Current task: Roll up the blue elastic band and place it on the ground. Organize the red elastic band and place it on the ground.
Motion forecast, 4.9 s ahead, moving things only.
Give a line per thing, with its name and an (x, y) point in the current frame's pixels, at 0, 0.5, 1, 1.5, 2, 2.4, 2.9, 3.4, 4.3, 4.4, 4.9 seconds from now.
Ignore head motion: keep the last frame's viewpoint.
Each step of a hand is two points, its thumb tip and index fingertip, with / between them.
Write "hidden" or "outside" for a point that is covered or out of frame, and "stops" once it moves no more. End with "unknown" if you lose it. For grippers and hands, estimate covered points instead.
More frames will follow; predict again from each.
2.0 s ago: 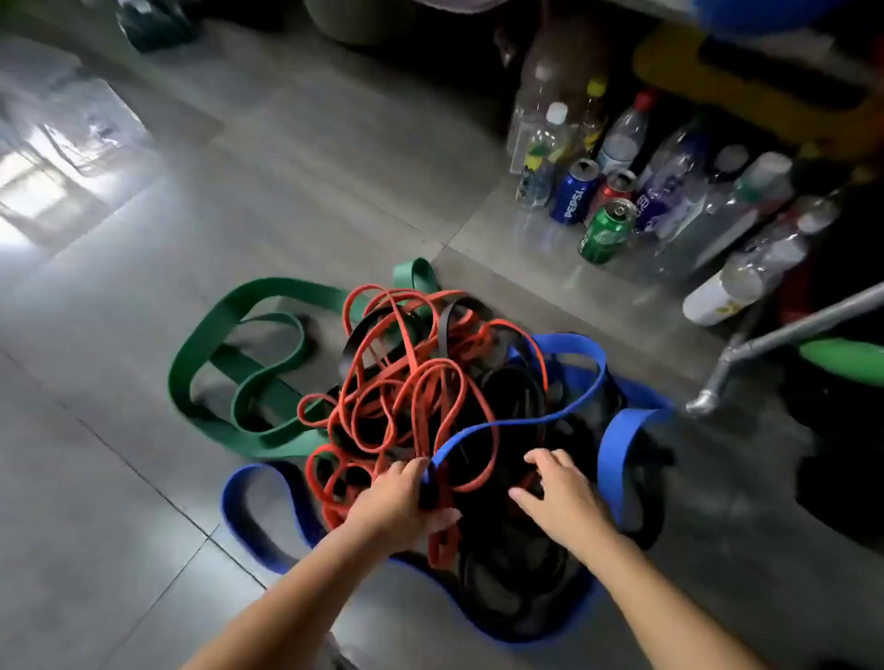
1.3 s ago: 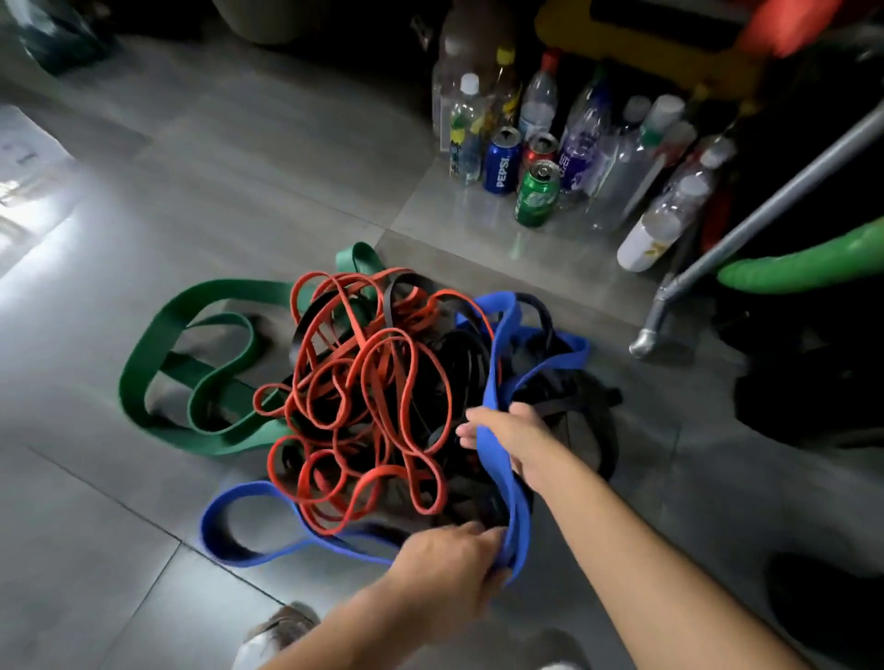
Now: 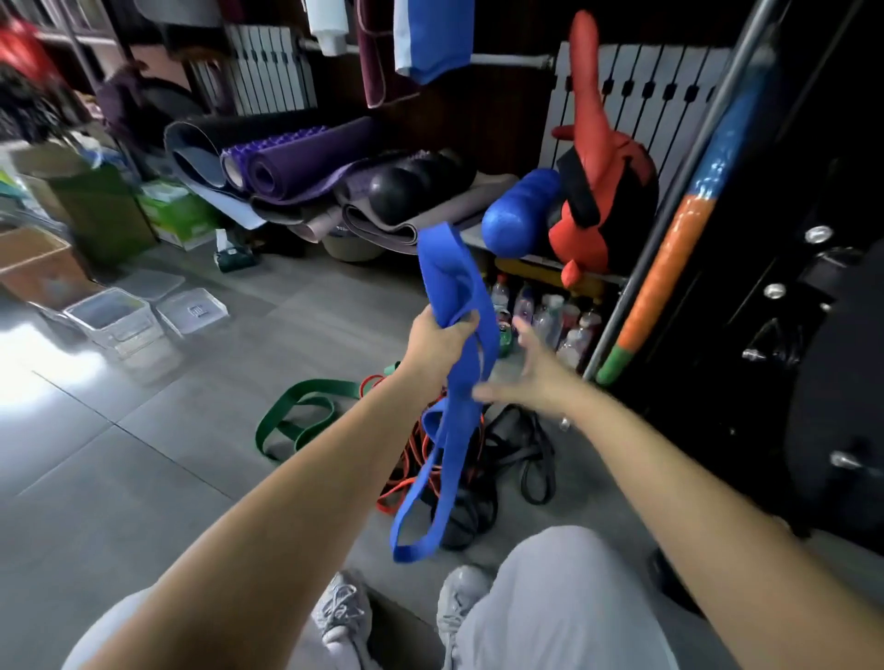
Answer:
blue elastic band: (459, 366) (524, 385) (640, 556) (583, 510) stops
bunch of red elastic bands: (418, 449) (418, 449) (418, 449) (418, 449) (398, 450) (406, 448) (428, 458) (425, 460) (420, 346) (416, 337) (423, 307)
left hand: (472, 317)/(470, 313) (490, 341)/(478, 367) (399, 450)/(387, 465) (390, 448)/(376, 427) (407, 476)/(403, 473) (380, 453)/(376, 445) (398, 431)/(393, 426) (399, 448)/(393, 436) (361, 298)/(359, 294) (361, 295)/(359, 291) (326, 255)/(316, 257)
right hand: (466, 391)/(502, 319) (522, 405)/(537, 383) (618, 500)/(656, 522) (452, 449)/(462, 427) (383, 432)/(412, 433) (411, 435)/(418, 433) (436, 444)/(436, 441) (431, 450)/(430, 442) (430, 311)/(431, 308) (422, 286)/(419, 276) (464, 241)/(457, 236)

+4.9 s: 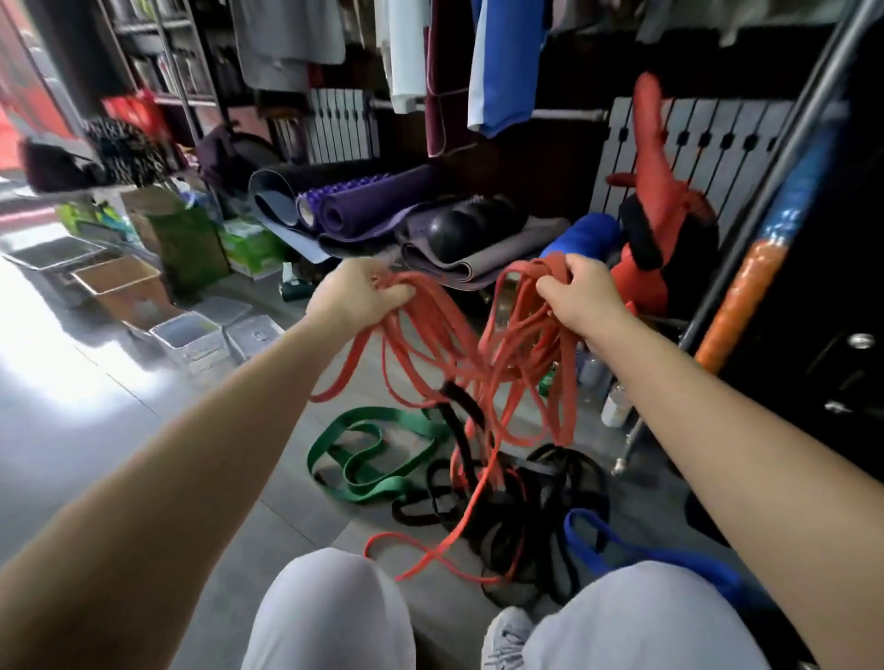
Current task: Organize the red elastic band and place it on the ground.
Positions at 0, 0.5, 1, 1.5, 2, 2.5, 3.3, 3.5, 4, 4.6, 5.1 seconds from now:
bunch of red elastic bands: (490, 338) (516, 379) (503, 351) (538, 316) (490, 346) (497, 325) (544, 278) (592, 256) (615, 347) (522, 343) (527, 354)
single red elastic band: hidden hidden hidden hidden hidden hidden (390, 523) (390, 523) (440, 534) (416, 514) (416, 514)
left hand: (412, 286)/(402, 288) (385, 384)/(373, 353) (530, 395)/(515, 378) (460, 447)/(460, 451) (495, 263)/(499, 269) (511, 294)/(516, 285) (502, 512)/(438, 447) (547, 484)/(523, 448) (466, 404)/(471, 409) (535, 291)/(544, 287) (457, 369)/(462, 350)
right hand: (539, 277)/(533, 273) (562, 267)/(560, 272) (496, 268)/(484, 262) (574, 232)/(569, 223) (469, 352)/(485, 315) (476, 308)/(492, 280) (521, 245)/(529, 237) (563, 231)/(573, 230) (600, 311)/(618, 291) (491, 345)/(497, 324) (514, 335)/(521, 323)

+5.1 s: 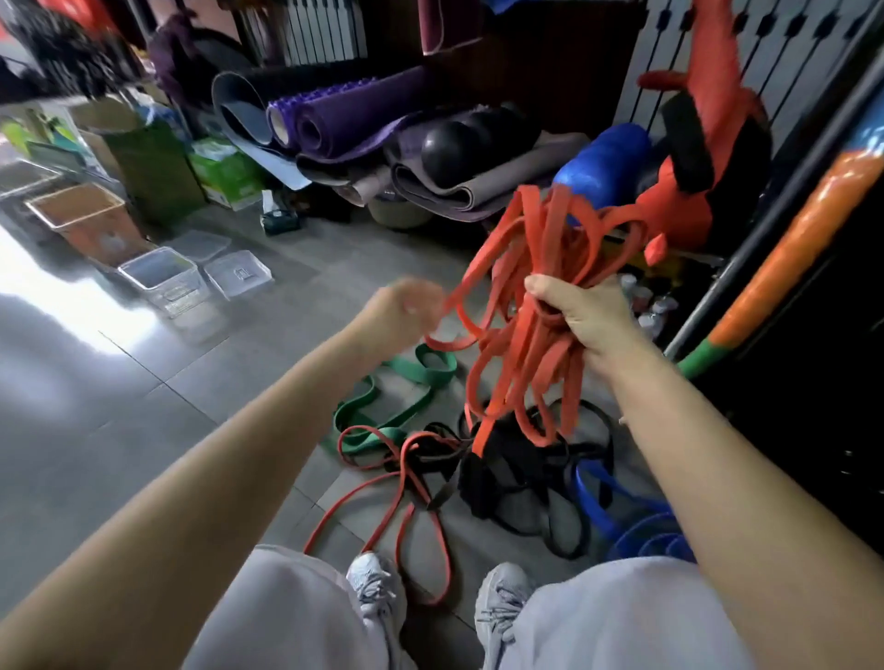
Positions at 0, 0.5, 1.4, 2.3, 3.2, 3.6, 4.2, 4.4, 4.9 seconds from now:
bunch of red elastic bands: (539, 304) (575, 321) (599, 402) (578, 411) (566, 396) (476, 365) (242, 362) (210, 394) (258, 454)
bunch of black elastic bands: (518, 470) (518, 486) (462, 401) (449, 393) (465, 487) stops
left hand: (448, 322)/(455, 297) (491, 468)/(501, 440) (440, 356)/(450, 330) (436, 332)/(449, 346) (515, 394)/(477, 353) (505, 395)/(484, 335) (259, 374)/(253, 351) (224, 400)/(213, 381) (261, 467)/(230, 457)
right hand: (524, 280)/(534, 264) (579, 300)/(572, 304) (581, 386)/(599, 372) (563, 392)/(577, 375) (549, 376)/(558, 360) (459, 343)/(459, 324) (336, 366)/(346, 344) (374, 405)/(377, 392) (429, 454)/(423, 426)

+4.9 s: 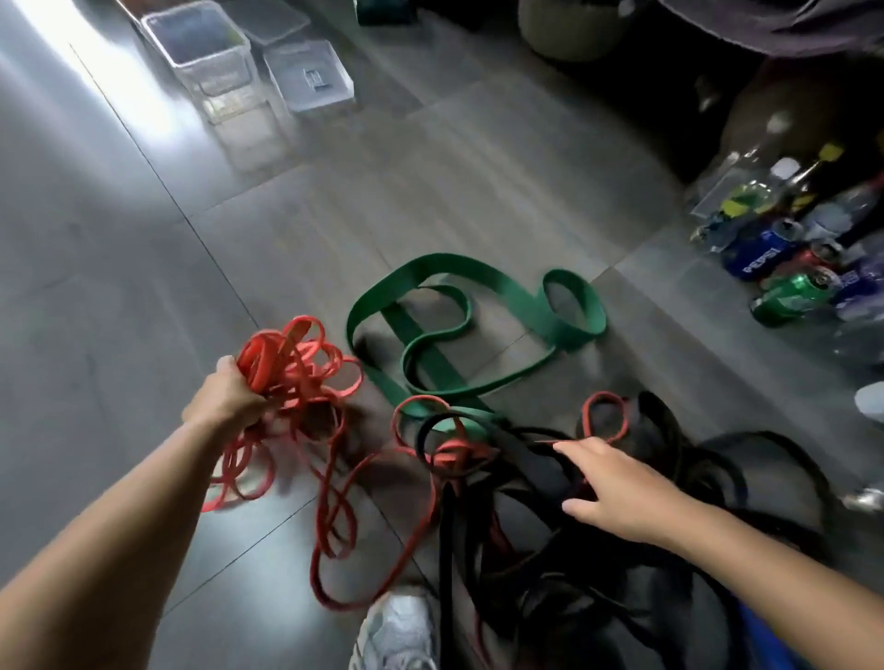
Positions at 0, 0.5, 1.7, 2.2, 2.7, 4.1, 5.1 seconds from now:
bunch of red elastic bands: (283, 394) (280, 421) (273, 415) stops
single red elastic band: (421, 483) (421, 483) (443, 468) (413, 496) (364, 420) hidden hidden
bunch of black elastic bands: (594, 553) (594, 553) (594, 553) (594, 553) (594, 553) (594, 553) (618, 561)
left hand: (285, 409)/(245, 379) (309, 476)/(304, 419) (466, 457)/(455, 467) (421, 496)/(417, 486) (374, 417)/(379, 416) (437, 487)/(417, 425) (644, 528)/(578, 461)
right hand: (556, 498)/(550, 433) (569, 571)/(548, 534) (547, 517)/(535, 475) (541, 605)/(546, 580) (607, 637)/(587, 576) (615, 585)/(615, 487) (671, 590)/(648, 604)

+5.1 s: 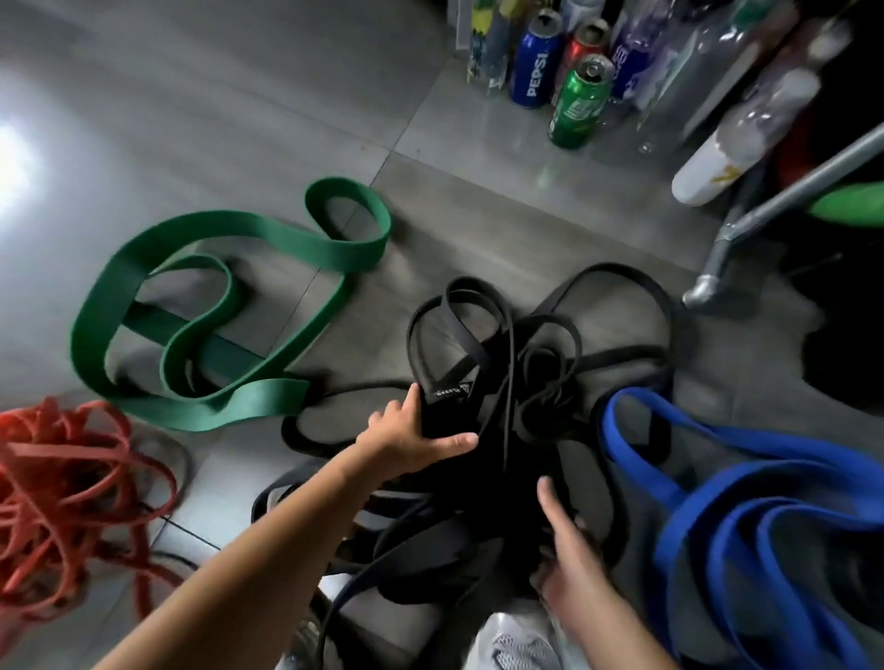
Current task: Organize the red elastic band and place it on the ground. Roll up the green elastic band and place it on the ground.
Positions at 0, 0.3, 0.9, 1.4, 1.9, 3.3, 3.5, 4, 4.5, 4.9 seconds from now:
bunch of black elastic bands: (483, 470) (515, 451) (505, 339) (523, 349) stops
green elastic band: (214, 315) (214, 315) (214, 315) (222, 321) (196, 325) hidden hidden hidden hidden hidden
left hand: (477, 434)/(416, 389) (516, 481)/(494, 437) (434, 336)/(396, 274) (308, 434)/(275, 359) (266, 438)/(248, 404) unknown
right hand: (527, 480)/(524, 496) (519, 463)/(507, 467) (535, 307)/(588, 278) (395, 456)/(393, 403) (364, 458)/(361, 405) unknown

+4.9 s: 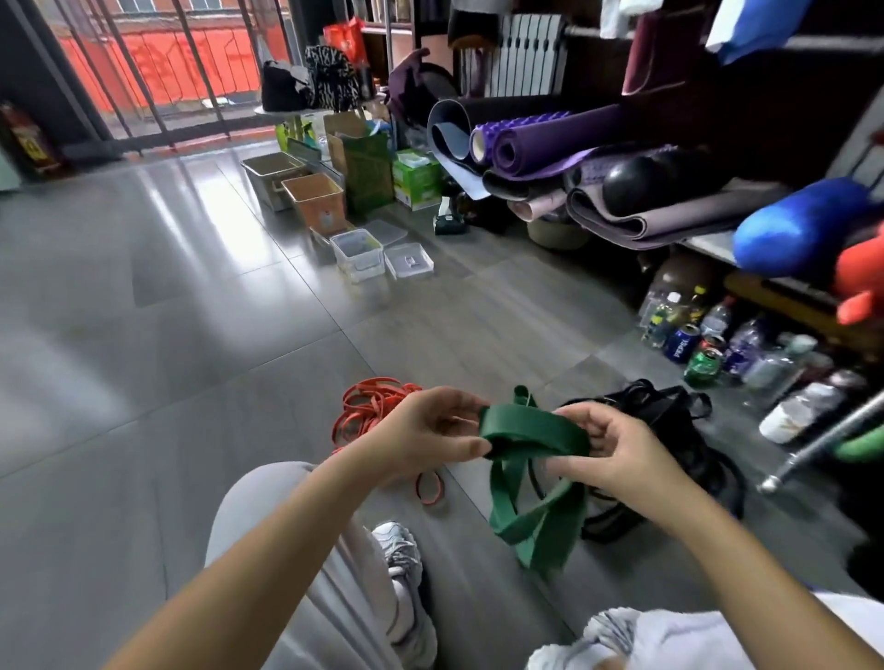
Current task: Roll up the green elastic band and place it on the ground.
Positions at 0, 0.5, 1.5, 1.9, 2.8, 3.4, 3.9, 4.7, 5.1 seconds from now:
green elastic band: (535, 463) (555, 490) (545, 469) (556, 486) (556, 474) (560, 440) (556, 453) (543, 435) (545, 446)
left hand: (487, 447)/(493, 411) (539, 524)/(521, 446) (541, 484)/(533, 436) (542, 530)/(552, 442) (556, 503)/(549, 440) (552, 456)/(555, 408) (542, 472)/(542, 418) (534, 457)/(529, 393) (540, 463)/(544, 417)
right hand: (544, 472)/(546, 427) (552, 507)/(544, 462) (533, 511)/(535, 455) (552, 517)/(550, 489) (546, 504)/(548, 467) (567, 483)/(563, 420) (557, 481)/(547, 440) (542, 464)/(543, 417) (541, 477)/(538, 424)

